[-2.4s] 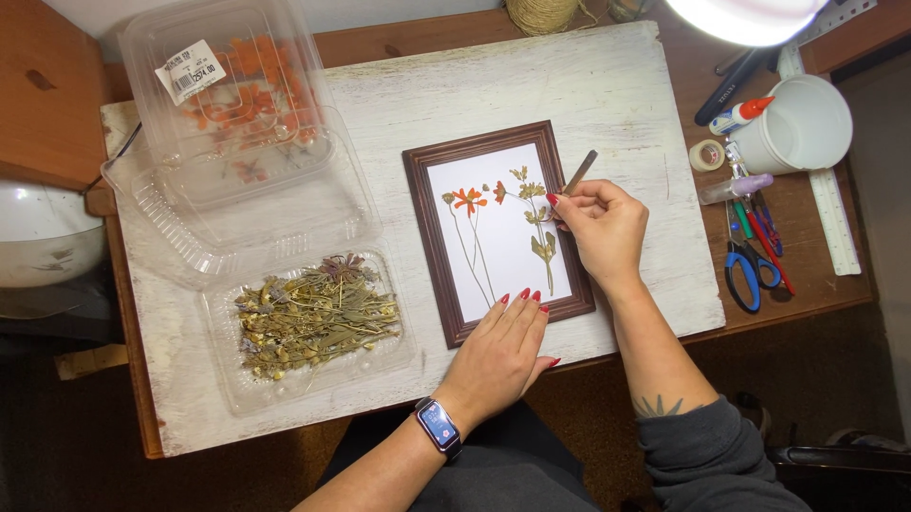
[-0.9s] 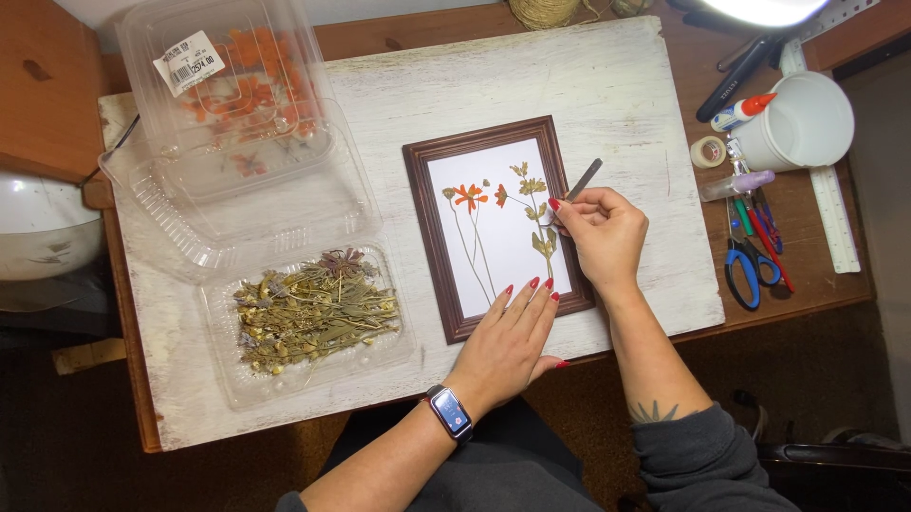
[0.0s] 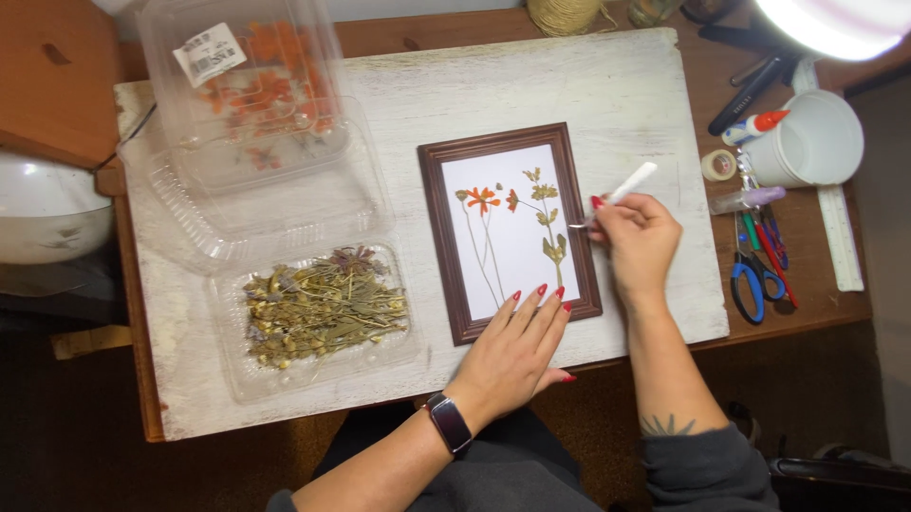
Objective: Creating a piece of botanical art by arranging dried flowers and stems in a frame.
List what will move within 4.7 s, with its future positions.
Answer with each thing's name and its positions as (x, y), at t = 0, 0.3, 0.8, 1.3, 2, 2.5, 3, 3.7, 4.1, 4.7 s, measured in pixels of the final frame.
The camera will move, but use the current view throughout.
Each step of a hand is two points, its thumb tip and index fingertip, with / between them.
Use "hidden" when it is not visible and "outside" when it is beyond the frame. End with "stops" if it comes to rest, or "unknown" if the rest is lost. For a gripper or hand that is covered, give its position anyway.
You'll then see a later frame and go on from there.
metal tweezers: (619, 193) (634, 211) (450, 240) (398, 277) (342, 220) (289, 258) (341, 218) (474, 251) (581, 262) (565, 261)
short dried stem with round gray bud: hidden hidden hidden hidden hidden hidden (316, 273) (412, 259) (530, 269) (520, 266)
left hand: (568, 379)/(560, 305) (509, 427)/(502, 372) (385, 440)/(381, 416) (342, 435)/(338, 420) (329, 432)/(326, 416) (326, 432)/(321, 415) (329, 426)/(324, 412) (364, 343)/(363, 320) (480, 366)/(489, 346) (529, 362)/(521, 312)
right hand: (601, 207)/(604, 204) (621, 216)/(620, 224) (441, 258)/(447, 249) (386, 305)/(394, 295) (340, 244)/(344, 231) (298, 277)/(301, 263) (334, 245)/(342, 239) (451, 259)/(459, 255) (561, 263)/(568, 265) (546, 264)/(553, 269)

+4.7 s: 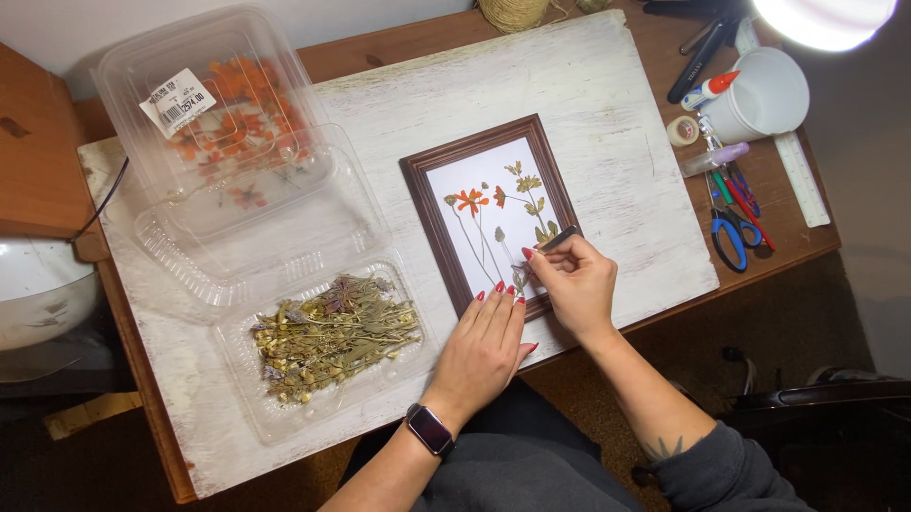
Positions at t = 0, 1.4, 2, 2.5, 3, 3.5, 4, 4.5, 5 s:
metal tweezers: (549, 246) (537, 249) (520, 259) (529, 256) (553, 252) (556, 254) (501, 266) (361, 281) (351, 300)
short dried stem with round gray bud: (508, 259) (484, 263) (475, 269) (473, 269) (474, 278) stops
left hand: (534, 348)/(518, 302) (526, 368)/(501, 327) (519, 368)/(494, 318) (524, 369)/(496, 313) (528, 373)/(494, 307) (534, 369)/(488, 297) (484, 445)/(452, 385) (394, 422)/(348, 383) (390, 396)/(340, 356)
right hand: (532, 252)/(539, 256) (517, 253)/(522, 255) (500, 264)/(507, 265) (512, 262)/(520, 258) (534, 258)/(540, 256) (537, 258)/(543, 254) (486, 277)/(489, 264) (350, 305)/(354, 292) (354, 322)/(355, 307)

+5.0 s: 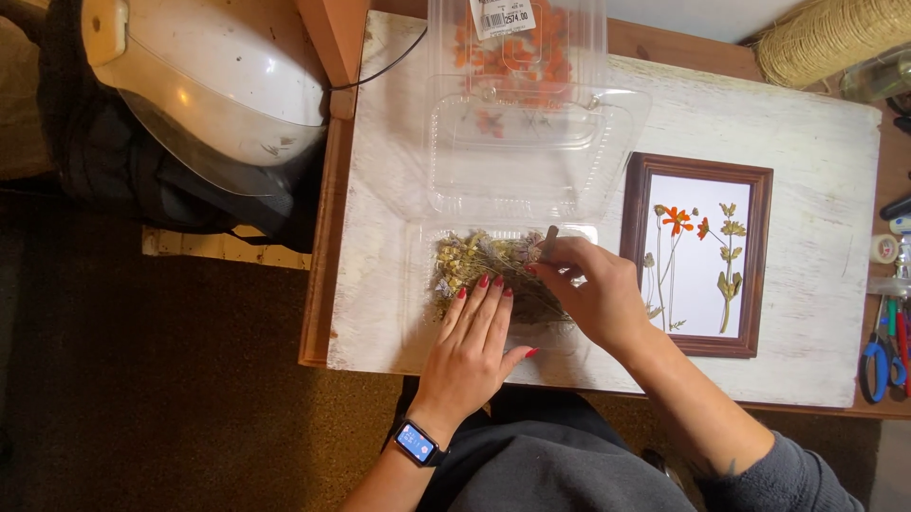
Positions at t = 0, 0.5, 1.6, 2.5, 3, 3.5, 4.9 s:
metal tweezers: (547, 247) (547, 252) (606, 274) (626, 273) (627, 262) (768, 306) (647, 312)
long dried stem with oval gray head and leaves: hidden hidden (552, 288) (581, 269) (579, 269) (692, 300) (585, 324)
left hand: (531, 349)/(506, 292) (529, 350)/(504, 291) (523, 313)/(527, 284) (520, 330)/(521, 322) (523, 329)/(525, 312) (493, 346)/(499, 318) (562, 307)/(570, 301)
right hand: (537, 268)/(549, 255) (539, 268)/(551, 260) (583, 283)/(596, 276) (609, 275)/(615, 272) (609, 271)/(612, 263) (737, 303)/(752, 298) (627, 315)/(637, 307)

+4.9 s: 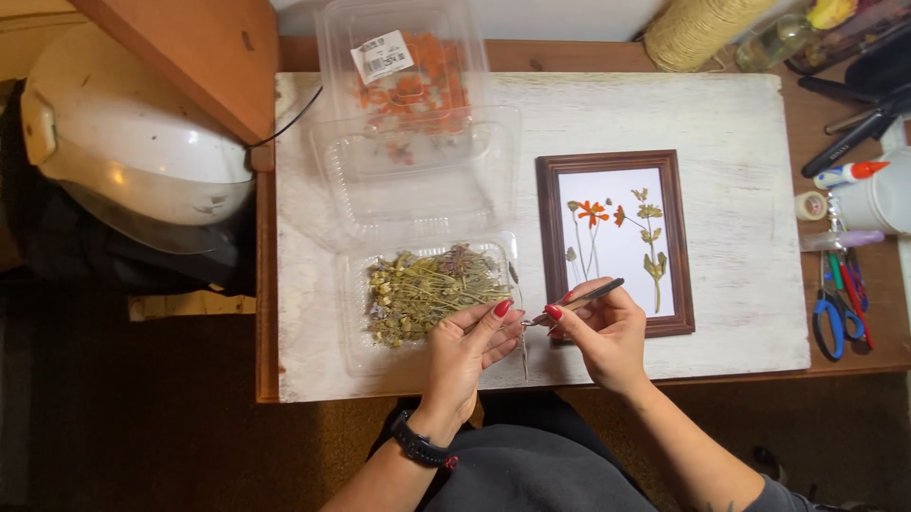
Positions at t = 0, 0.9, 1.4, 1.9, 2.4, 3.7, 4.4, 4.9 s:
metal tweezers: (576, 303) (560, 301) (543, 299) (549, 303) (543, 298) (657, 268) (652, 224) (648, 224)
long dried stem with oval gray head and leaves: (522, 324) (500, 318) (502, 326) (506, 339) (505, 339) (598, 288) (607, 257) (603, 259)
left hand: (497, 312)/(507, 305) (490, 315)/(493, 306) (494, 330)/(498, 319) (493, 336)/(498, 326) (496, 339)/(500, 329) (460, 313)/(462, 296) (435, 282)/(426, 282) (436, 283)/(420, 283)
right hand: (559, 309)/(568, 301) (549, 307)/(552, 299) (530, 307)/(530, 302) (538, 309)/(539, 303) (532, 307)/(533, 302) (633, 275)/(638, 269) (634, 233)/(640, 228) (630, 232)/(636, 229)

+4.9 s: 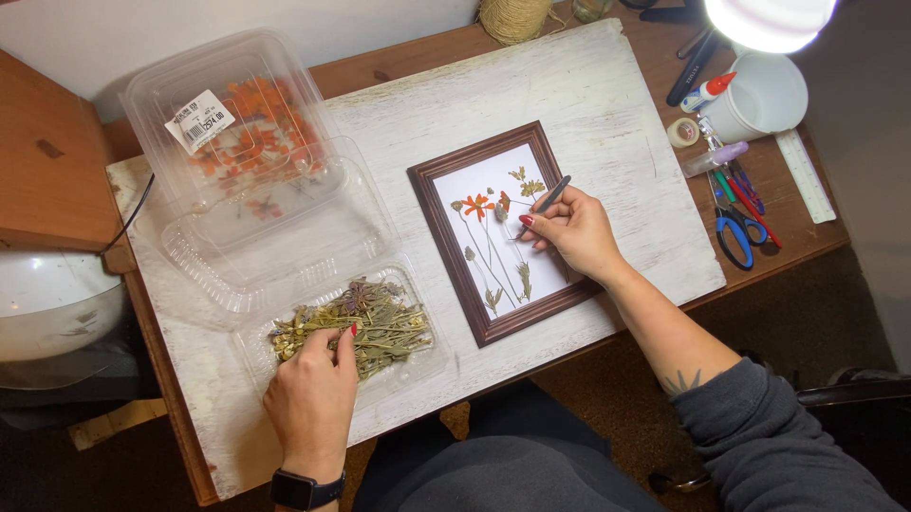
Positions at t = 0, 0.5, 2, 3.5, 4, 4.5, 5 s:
metal tweezers: (544, 205) (535, 211) (571, 210) (523, 199) (509, 195) stops
left hand: (349, 333)/(335, 336) (377, 355)/(364, 354) (558, 382)/(531, 298) (557, 385)/(523, 302) stops
right hand: (529, 218)/(534, 212) (520, 223)/(527, 219) (555, 219)/(560, 210) (511, 211)/(520, 202) (494, 209)/(507, 204) stops

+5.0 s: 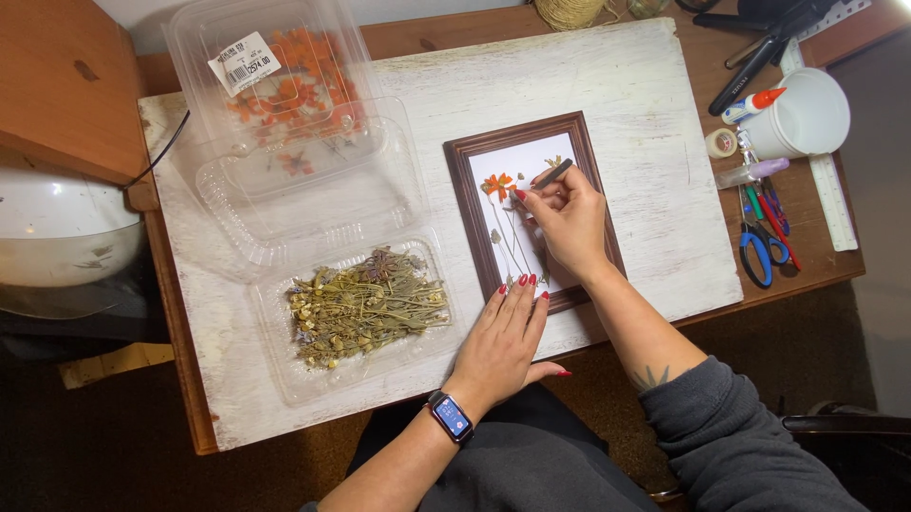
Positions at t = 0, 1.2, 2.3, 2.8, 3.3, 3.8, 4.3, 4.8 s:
metal tweezers: (544, 182) (573, 189) (581, 204) (575, 230) (565, 230) (558, 231) (556, 232) (583, 220)
right hand: (525, 193)/(535, 187) (556, 197)/(566, 190) (564, 214)/(572, 206) (560, 232)/(570, 228) (551, 234)/(561, 233) (548, 235)/(561, 234) (545, 235)/(562, 239) (565, 224)/(572, 223)

